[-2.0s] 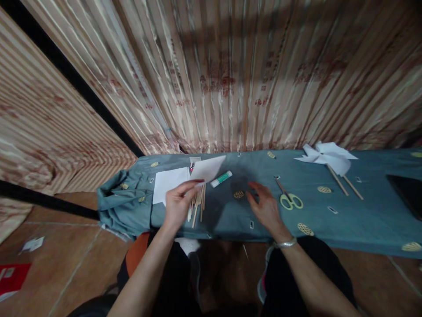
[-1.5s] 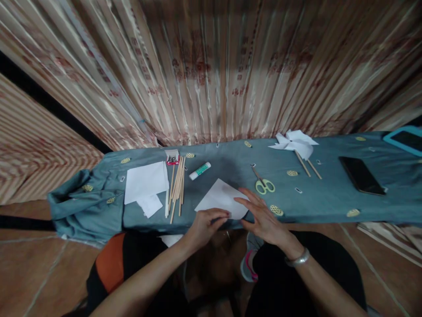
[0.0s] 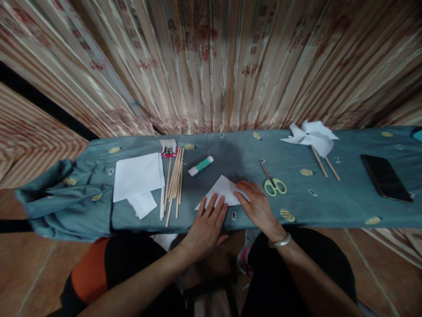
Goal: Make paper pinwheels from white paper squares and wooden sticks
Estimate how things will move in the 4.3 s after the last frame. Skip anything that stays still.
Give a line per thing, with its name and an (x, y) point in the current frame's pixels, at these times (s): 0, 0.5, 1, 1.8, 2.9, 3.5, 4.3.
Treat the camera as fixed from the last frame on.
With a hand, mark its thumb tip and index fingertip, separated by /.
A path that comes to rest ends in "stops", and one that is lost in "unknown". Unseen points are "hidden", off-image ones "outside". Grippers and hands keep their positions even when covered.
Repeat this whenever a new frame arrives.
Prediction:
white paper square: (222, 193) (221, 192) (221, 192) (224, 194) (258, 170) (235, 195) (227, 209)
right hand: (236, 192)/(232, 186) (235, 191)/(231, 186) (228, 198)/(231, 187) (258, 196)/(257, 184) (270, 186)/(264, 186) (250, 212)/(242, 212) (249, 223)/(241, 216)

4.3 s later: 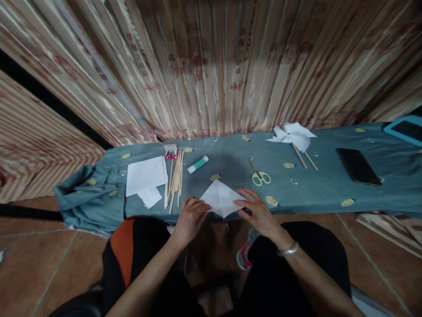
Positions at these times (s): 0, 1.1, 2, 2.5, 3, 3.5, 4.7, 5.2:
white paper square: (220, 198) (216, 195) (216, 194) (217, 194) (218, 193) (218, 193) (217, 196) (213, 189)
left hand: (207, 211)/(212, 209) (221, 223)/(224, 203) unknown
right hand: (239, 209)/(232, 203) (231, 190)/(234, 196) (231, 188)/(233, 195) (229, 191)/(232, 185) (229, 199)/(235, 185) (245, 202)/(237, 193) (238, 195)/(236, 194) (241, 193)/(240, 191)

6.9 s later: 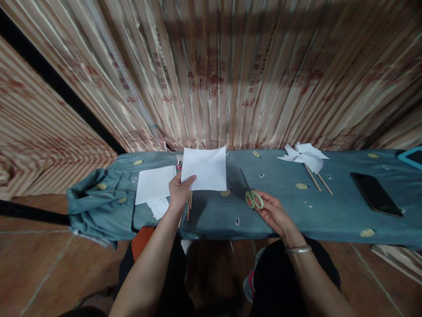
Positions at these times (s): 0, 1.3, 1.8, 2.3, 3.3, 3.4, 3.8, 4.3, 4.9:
white paper square: (204, 169) (215, 172) (217, 173) (216, 174) (220, 177) (220, 177) (223, 179) (225, 181) (227, 182)
green-handled scissors: (251, 194) (242, 213) stops
left hand: (197, 176)/(192, 171) (206, 179)/(201, 170) (207, 180)/(204, 173) (207, 181)/(203, 173) (210, 182)/(207, 176) (210, 183)/(207, 177) (213, 184)/(210, 178) (214, 186)/(212, 180) (216, 188)/(214, 182)
right hand: (255, 199)/(251, 194) (239, 222)/(231, 214) (238, 222)/(231, 215) (238, 223)/(231, 214) (237, 222)/(232, 213) (237, 222)/(232, 213) (236, 221)/(235, 214) stops

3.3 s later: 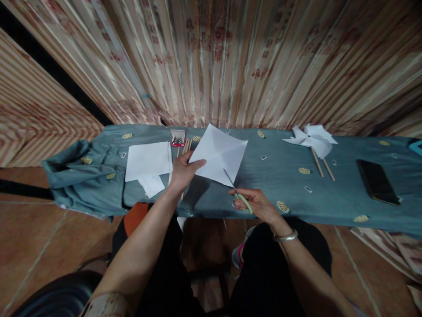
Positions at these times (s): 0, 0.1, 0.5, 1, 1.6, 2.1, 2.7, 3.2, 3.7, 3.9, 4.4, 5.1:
white paper square: (219, 156) (219, 156) (222, 159) (224, 161) (226, 162) (225, 163) (215, 154) (232, 187) (251, 154) (230, 157) (212, 148) (204, 142)
green-handled scissors: (238, 195) (238, 195) (239, 194) (240, 194) (240, 194) (240, 194) (245, 196) (264, 179) (282, 168) (261, 168) (241, 176) (225, 195)
left hand: (207, 161)/(204, 154) (207, 161)/(204, 155) (210, 163)/(207, 157) (212, 166)/(209, 158) (214, 167)/(211, 161) (214, 167)/(211, 160) (205, 161)/(201, 154) (218, 184)/(219, 175) (220, 176)/(221, 166) (243, 194)/(236, 171) (217, 166)/(211, 156) (211, 157)/(202, 145)
right hand: (233, 203)/(228, 194) (234, 203)/(228, 194) (233, 203)/(231, 195) (233, 203)/(235, 199) (232, 203)/(233, 197) (232, 202)/(230, 196) (241, 207)/(236, 196) (253, 184)/(258, 169) (264, 169)/(272, 163) (246, 169)/(253, 164) (231, 179)/(231, 174) (217, 201)/(214, 197)

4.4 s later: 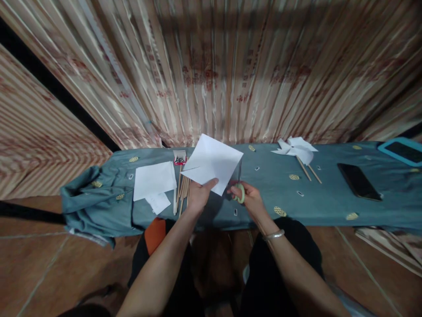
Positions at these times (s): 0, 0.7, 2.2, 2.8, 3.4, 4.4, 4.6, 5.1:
white paper square: (212, 164) (205, 159) (205, 161) (212, 164) (214, 165) (217, 167) (218, 168) (220, 169)
green-handled scissors: (239, 186) (227, 205) (226, 202) (228, 201) (228, 200) (230, 198) stops
left hand: (218, 179)/(212, 171) (212, 171)/(203, 162) (211, 170)/(204, 164) (212, 173)/(203, 163) (214, 174)/(205, 164) (217, 177)/(212, 170) (219, 178)/(214, 173) (220, 179)/(215, 176)
right hand: (230, 188)/(231, 185) (220, 210)/(217, 208) (219, 211)/(218, 206) (220, 208)/(219, 204) (219, 208)/(219, 203) (221, 206)/(219, 202) stops

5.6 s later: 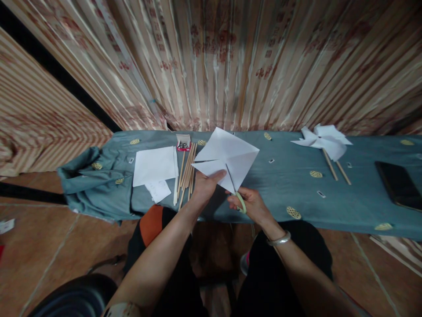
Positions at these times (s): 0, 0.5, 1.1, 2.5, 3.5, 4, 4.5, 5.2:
white paper square: (225, 158) (225, 159) (209, 150) (241, 160) (209, 150) (216, 152) stops
green-handled scissors: (237, 193) (237, 193) (249, 201) (271, 174) (243, 203) (241, 201) stops
left hand: (226, 171)/(221, 165) (226, 171)/(222, 166) (210, 161)/(202, 152) (229, 170)/(232, 168) (200, 153)/(201, 148) (206, 156)/(207, 152) stops
right hand: (225, 200)/(225, 197) (225, 199)/(226, 197) (244, 210)/(239, 206) (256, 174)/(259, 171) (234, 208)/(229, 205) (232, 206)/(230, 206) stops

